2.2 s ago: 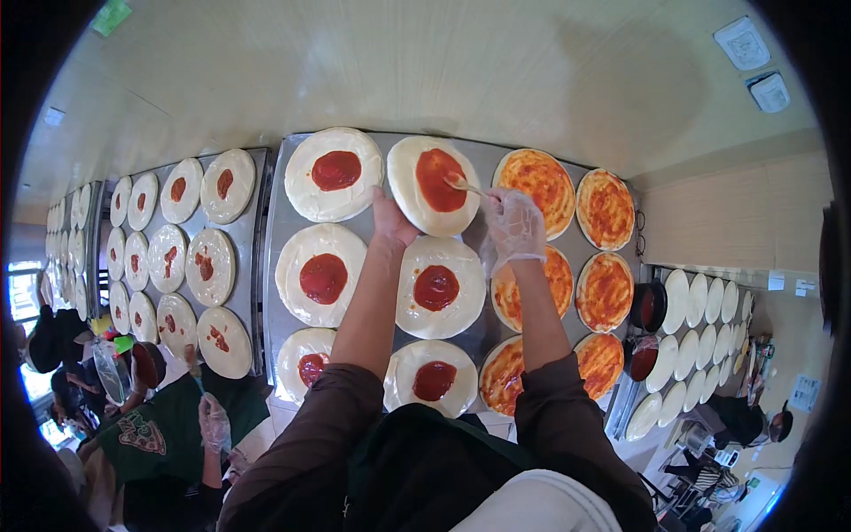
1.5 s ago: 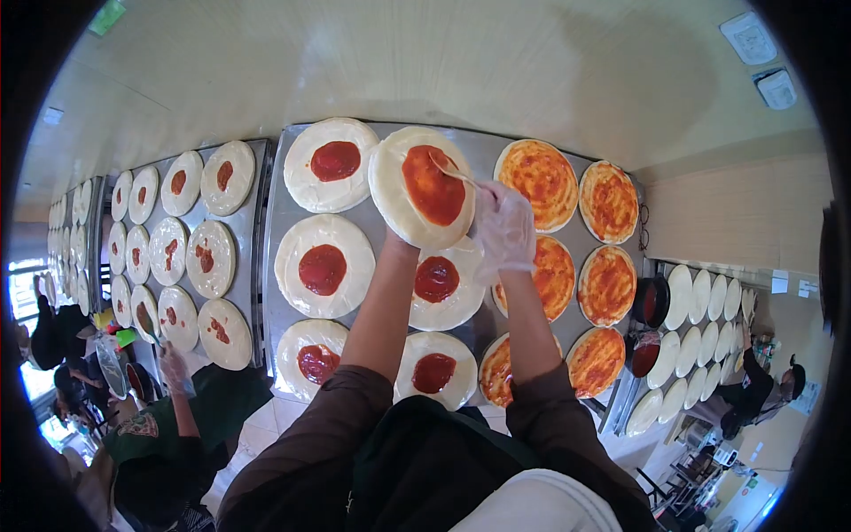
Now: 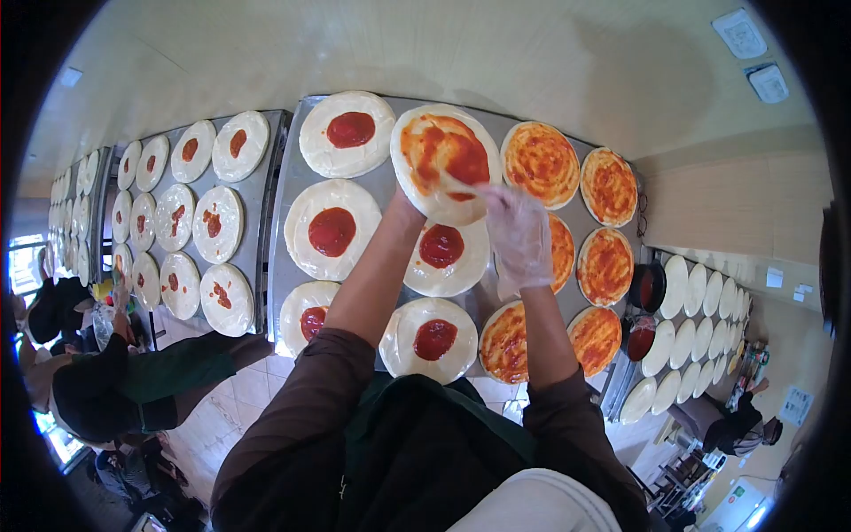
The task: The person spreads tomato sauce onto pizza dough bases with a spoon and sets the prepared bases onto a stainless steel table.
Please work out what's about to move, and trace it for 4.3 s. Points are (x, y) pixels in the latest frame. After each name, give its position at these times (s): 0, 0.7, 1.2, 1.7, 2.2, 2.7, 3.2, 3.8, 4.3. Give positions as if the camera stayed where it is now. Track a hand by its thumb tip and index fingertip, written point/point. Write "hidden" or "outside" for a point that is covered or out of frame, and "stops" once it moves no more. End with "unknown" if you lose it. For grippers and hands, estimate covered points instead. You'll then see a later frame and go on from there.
pizza base with sauce: (445, 164) (444, 159) (435, 155) (423, 152) (418, 155) (421, 168) (432, 180) hidden hidden
spoon: (468, 188) (472, 193) (498, 164) (481, 196) (498, 163) (494, 167) (488, 150) (473, 141) (471, 147)
left hand: (427, 137)/(454, 133) (413, 134)/(443, 125) (401, 134)/(432, 122) (384, 137)/(411, 121) (378, 148)/(406, 131) (375, 158)/(404, 142) (385, 170)/(416, 154) unknown
right hand: (489, 195)/(481, 189) (499, 209)/(496, 198) (523, 190)/(521, 181) (512, 210)/(509, 202) (531, 188)/(526, 180) (526, 186)/(522, 177) (514, 171)/(512, 162) (508, 155)/(503, 151) (496, 165)/(495, 159)

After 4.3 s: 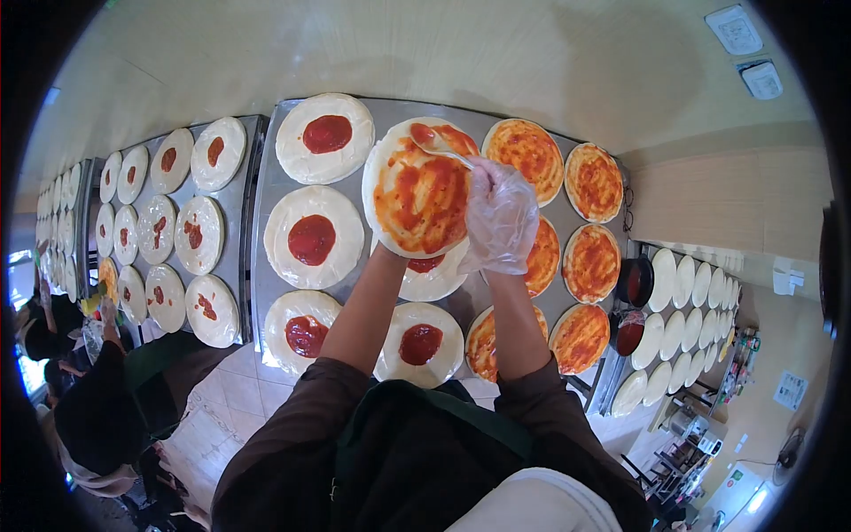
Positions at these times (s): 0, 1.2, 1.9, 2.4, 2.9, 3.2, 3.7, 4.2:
pizza base with sauce: hidden (431, 189) (433, 186) (433, 182) (434, 184) (439, 188) (419, 165) hidden
spoon: (449, 152) (443, 159) (448, 151) (453, 144) (447, 151) (432, 170) (456, 212) (481, 206)
right hand: (476, 170)/(475, 163) (473, 181)/(470, 173) (485, 168)/(485, 162) (489, 163)/(486, 158) (479, 171)/(476, 164) (474, 183)/(470, 177) (492, 228)/(489, 219) (515, 229)/(514, 218)

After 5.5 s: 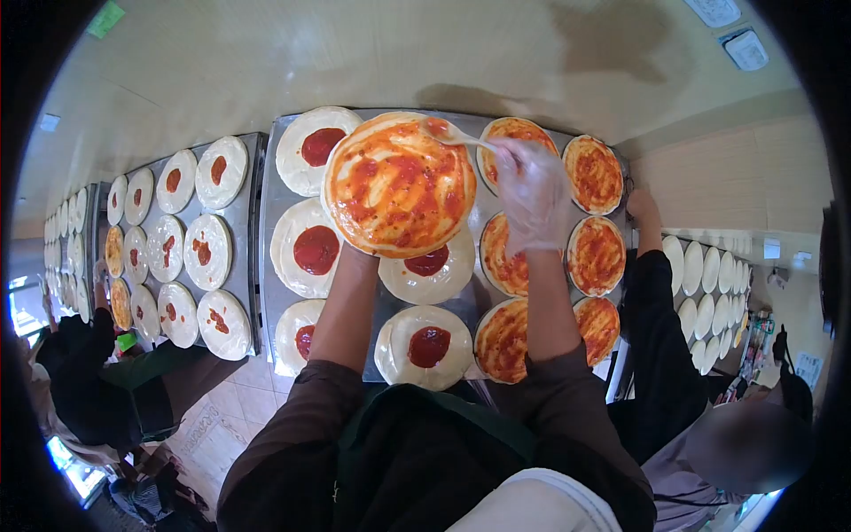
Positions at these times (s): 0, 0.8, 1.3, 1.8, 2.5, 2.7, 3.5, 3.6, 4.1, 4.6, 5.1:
pizza base with sauce: hidden (407, 207) (428, 210) (432, 210) (433, 206) (433, 205) hidden hidden hidden hidden hidden
spoon: (467, 138) (461, 166) (452, 165) (481, 158) (465, 168) (461, 172) (467, 180) (418, 224) (423, 233) (470, 201) (488, 202)
right hand: (500, 152)/(496, 144) (491, 173)/(488, 174) (489, 178)/(489, 177) (513, 180)/(513, 181) (491, 191)/(492, 180) (477, 198)/(481, 189) (491, 204)/(494, 197) (444, 240)/(447, 230) (449, 251)/(453, 245) (494, 223)/(501, 216) (511, 230)/(517, 222)

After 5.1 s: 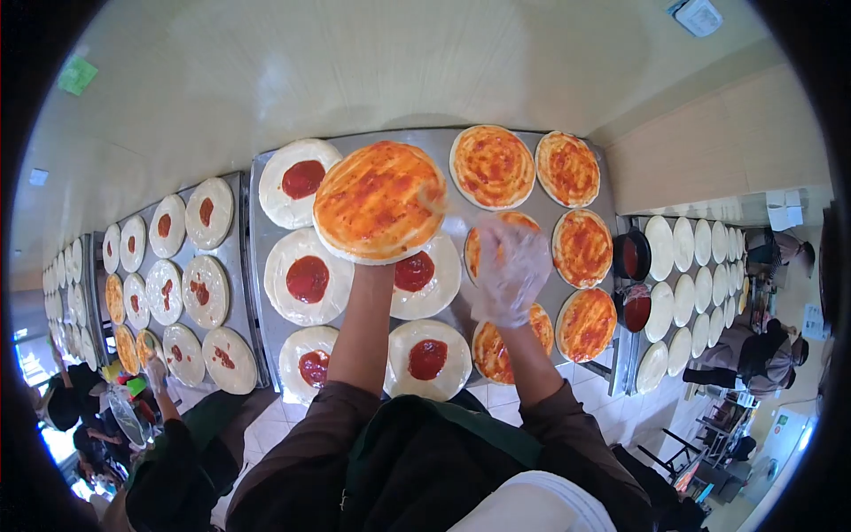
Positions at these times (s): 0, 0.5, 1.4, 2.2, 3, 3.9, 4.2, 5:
spoon: (455, 210) (459, 183) (473, 201) (427, 267) (440, 274) (416, 270) (444, 260) (401, 279)
right hand: (481, 234)/(486, 225) (484, 206)/(484, 197) (493, 226)/(493, 219) (447, 275)/(449, 271) (455, 281)/(457, 277) (432, 276)/(436, 274) (460, 271)/(461, 267) (424, 280)/(424, 277)

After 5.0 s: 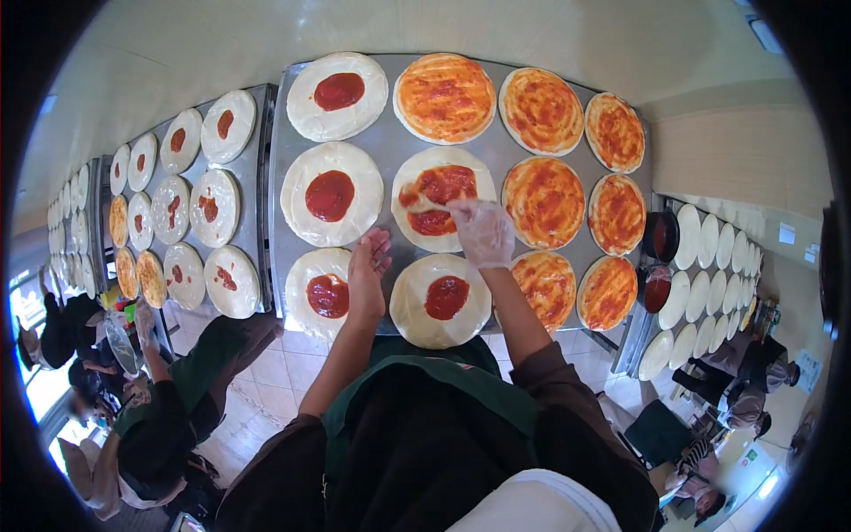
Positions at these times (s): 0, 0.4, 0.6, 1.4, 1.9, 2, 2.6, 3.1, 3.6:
pizza base with sauce: (444, 198) (444, 198) (444, 198) (445, 198) (440, 205) (429, 210) (426, 201) (423, 192) (424, 190)
spoon: (435, 206) (445, 186) (447, 193) (487, 189) (465, 225) (467, 230) (463, 215) (460, 169) (418, 197)
left hand: (361, 238)/(376, 230) (368, 237)/(382, 231) (375, 233)/(389, 231) (372, 207)/(412, 209) (410, 191)/(440, 181) (399, 193)/(433, 179) unknown
right hand: (460, 211)/(460, 208) (466, 193)/(463, 189) (466, 196)/(466, 193) (509, 202)/(505, 201) (492, 233)/(489, 232) (490, 238)/(490, 234) (487, 227)/(490, 224) (489, 190)/(488, 187) (459, 213)/(464, 206)

